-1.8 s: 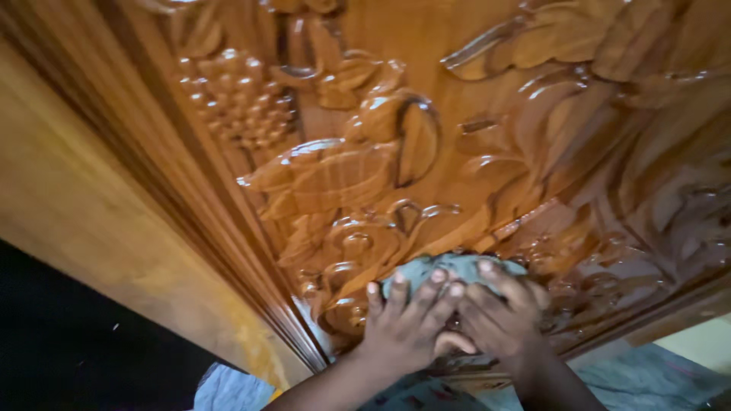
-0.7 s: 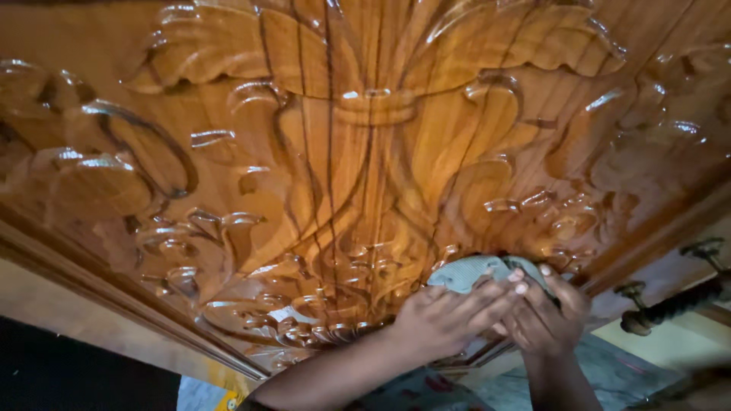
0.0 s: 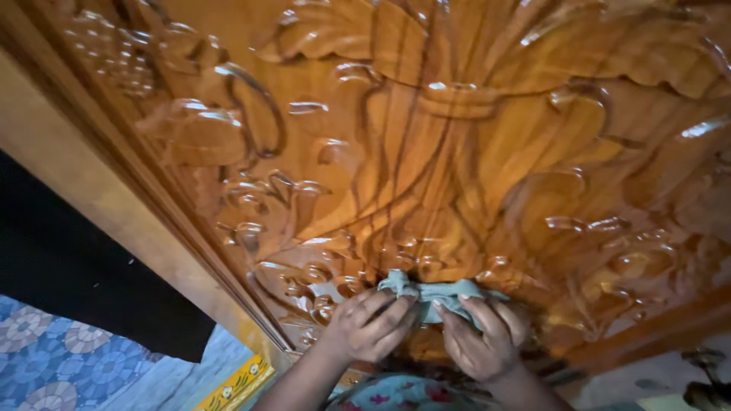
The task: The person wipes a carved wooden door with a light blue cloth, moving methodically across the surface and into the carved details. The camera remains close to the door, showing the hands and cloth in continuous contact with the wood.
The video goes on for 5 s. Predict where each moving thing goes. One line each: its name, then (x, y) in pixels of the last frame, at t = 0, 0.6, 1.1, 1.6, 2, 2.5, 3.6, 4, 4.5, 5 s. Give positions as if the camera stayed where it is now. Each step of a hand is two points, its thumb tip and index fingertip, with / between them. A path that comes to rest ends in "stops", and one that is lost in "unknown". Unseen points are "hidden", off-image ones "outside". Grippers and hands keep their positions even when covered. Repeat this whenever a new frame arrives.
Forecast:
light blue cloth: (436, 297) (290, 257) (182, 209) (249, 259) (298, 261) (378, 279) (493, 290) (365, 223) (210, 184) (252, 216)
left hand: (407, 314)/(413, 308) (259, 270)/(260, 261) (148, 212)/(148, 207) (228, 276)/(224, 261) (284, 289)/(278, 265) (361, 301)/(365, 280) (456, 312)/(464, 299) (329, 242)/(336, 230) (181, 205)/(173, 191) (222, 248)/(227, 227)
right hand: (447, 312)/(442, 305) (312, 285)/(302, 267) (192, 251)/(195, 221) (258, 288)/(256, 274) (317, 300)/(310, 279) (412, 313)/(405, 300) (471, 333)/(507, 304) (355, 296)/(390, 236) (223, 249)/(237, 199) (288, 246)/(281, 228)

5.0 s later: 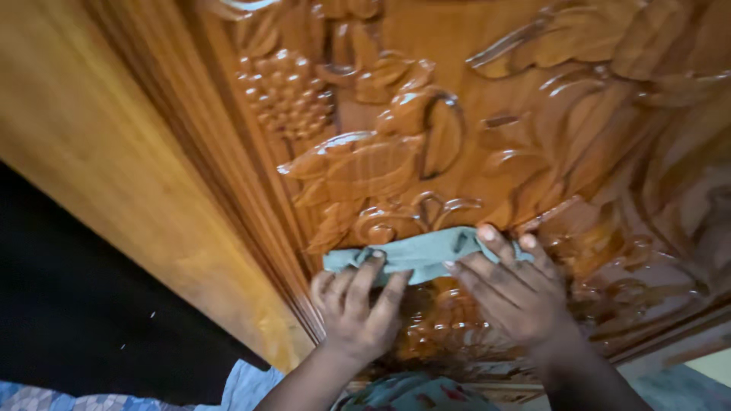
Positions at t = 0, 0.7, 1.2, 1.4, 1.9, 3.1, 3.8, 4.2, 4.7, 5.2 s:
light blue cloth: (420, 253) (623, 251) (699, 259) (675, 282) (544, 272) (393, 298) (529, 284) (642, 282) (642, 305) (544, 340)
left hand: (392, 293)/(402, 270) (626, 283)/(616, 265) (690, 281)/(702, 270) (661, 305)/(675, 288) (537, 280)/(547, 277) (394, 333)/(390, 314) (518, 328)/(533, 301) (616, 340)/(662, 304) (636, 357)/(678, 338) (457, 342)/(478, 307)
right hand: (472, 276)/(456, 259) (667, 262)/(656, 258) (715, 272)/(724, 262) (678, 298)/(677, 284) (540, 326)/(554, 279) (399, 324)/(396, 314) (523, 300)/(536, 279) (644, 300)/(658, 289) (649, 329)/(664, 314) (610, 324)/(608, 304)

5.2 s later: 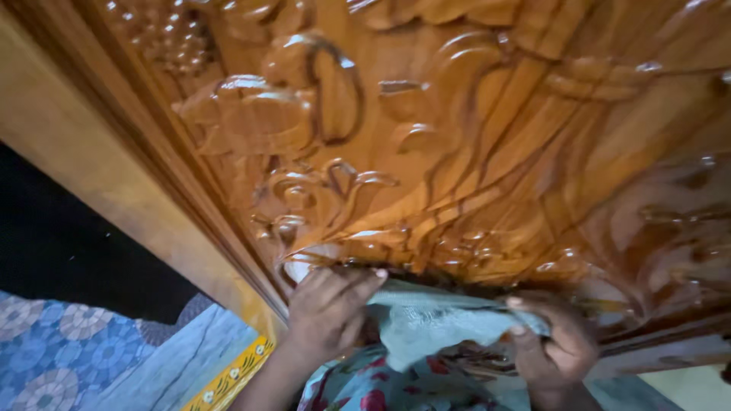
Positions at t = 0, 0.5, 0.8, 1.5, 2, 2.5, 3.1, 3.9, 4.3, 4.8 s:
light blue cloth: (440, 320) (399, 290) (392, 287) (333, 304) (329, 297) (291, 214) (297, 189) (281, 231) (244, 172) (208, 180)
left hand: (356, 305)/(377, 274) (361, 365)/(373, 309) (348, 324)/(347, 307) (264, 300)/(269, 284) (229, 277)/(220, 264) (255, 224)/(240, 218) (321, 240)/(331, 204) (270, 269)/(278, 237) (207, 212)/(218, 176) (190, 218)/(188, 184)
right hand: (514, 318)/(521, 298) (428, 268)/(438, 253) (422, 255)/(437, 241) (387, 334)/(387, 309) (419, 331)/(435, 309) (372, 242)/(364, 218) (346, 240)/(355, 198) (287, 265)/(291, 228) (247, 217)/(258, 177) (199, 216)/(206, 181)

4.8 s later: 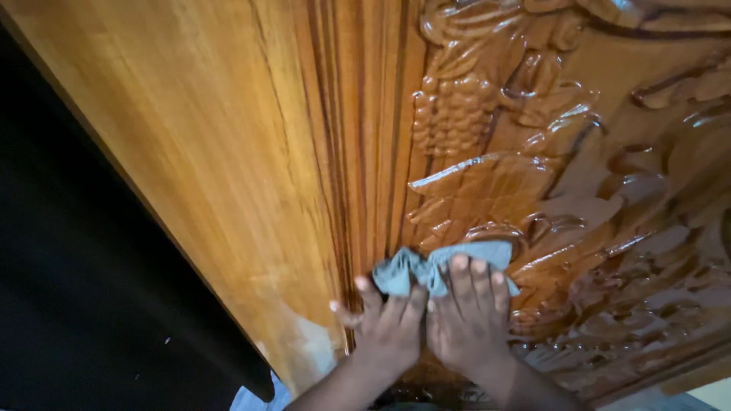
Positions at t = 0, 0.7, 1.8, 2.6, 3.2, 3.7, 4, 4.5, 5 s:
light blue cloth: (440, 267) (426, 313) (439, 289) (543, 268) (476, 328) (726, 289) (709, 321) (691, 300) (631, 347)
left hand: (424, 305)/(420, 274) (421, 353)/(410, 319) (446, 331)/(425, 301) (538, 308)/(545, 273) (496, 341)/(486, 315) outside outside (693, 336)/(701, 300) (631, 370)/(648, 353)
right hand: (434, 302)/(441, 269) (427, 348)/(448, 305) (444, 322)/(444, 285) (524, 306)/(530, 274) (489, 355)/(491, 332) (671, 311)/(695, 289) (717, 348)/(711, 335) (730, 323)/(721, 303) (660, 362)/(655, 355)

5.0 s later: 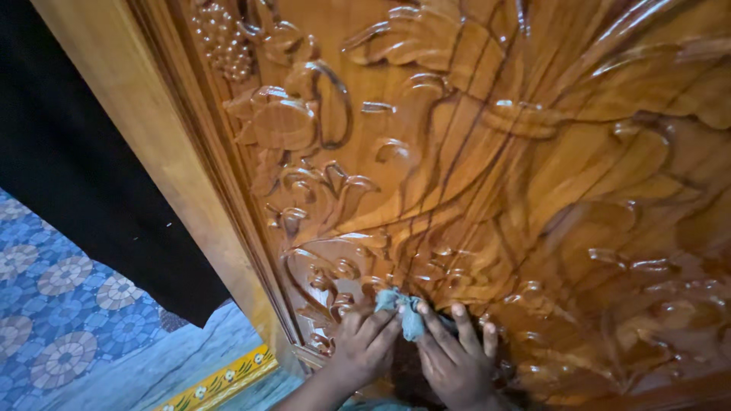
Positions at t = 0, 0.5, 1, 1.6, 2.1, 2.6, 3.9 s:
light blue cloth: (401, 311) (270, 282) (240, 149) (228, 174) (215, 158) (215, 175) (183, 225)
left hand: (392, 330)/(402, 315) (218, 275)/(227, 252) (215, 176)/(222, 149) (178, 200)/(187, 173) (168, 177)/(169, 147) (170, 188)/(170, 163) (141, 214)/(135, 204)
right hand: (421, 334)/(423, 328) (331, 295)/(336, 275) (243, 193)/(250, 177) (234, 219)/(244, 196) (204, 216)/(220, 189) (203, 224)/(218, 199) (227, 246)/(218, 230)

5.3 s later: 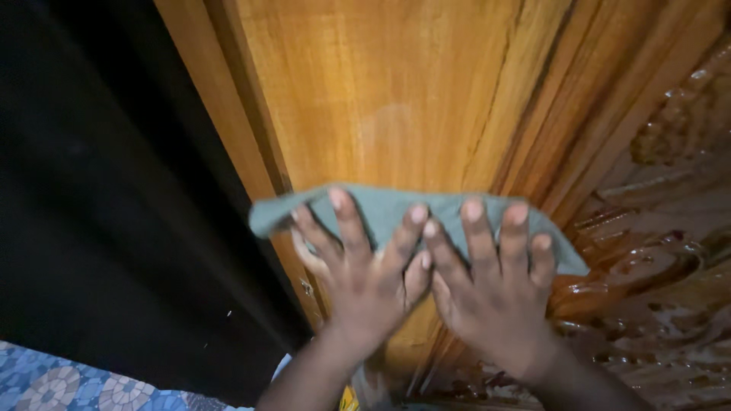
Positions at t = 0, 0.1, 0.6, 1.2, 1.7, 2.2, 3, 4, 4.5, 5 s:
light blue cloth: (413, 223) (414, 249) (421, 321) (423, 322) (433, 311) (420, 312) (443, 257) (411, 306) (408, 276) (402, 223)
left hand: (428, 253)/(423, 205) (426, 278)/(420, 238) (426, 338)/(418, 316) (435, 343)/(417, 317) (446, 342)/(430, 308) (419, 342)/(420, 310) (409, 277)/(445, 256) (393, 327)/(403, 303) (388, 293)/(396, 264) (355, 248)/(367, 213)
right hand: (437, 259)/(431, 214) (435, 281)/(429, 247) (438, 351)/(430, 323) (444, 359)/(433, 329) (455, 346)/(445, 320) (432, 343)/(430, 314) (427, 286)/(470, 244) (410, 328)/(425, 296) (410, 313)/(415, 268) (369, 287)/(394, 209)

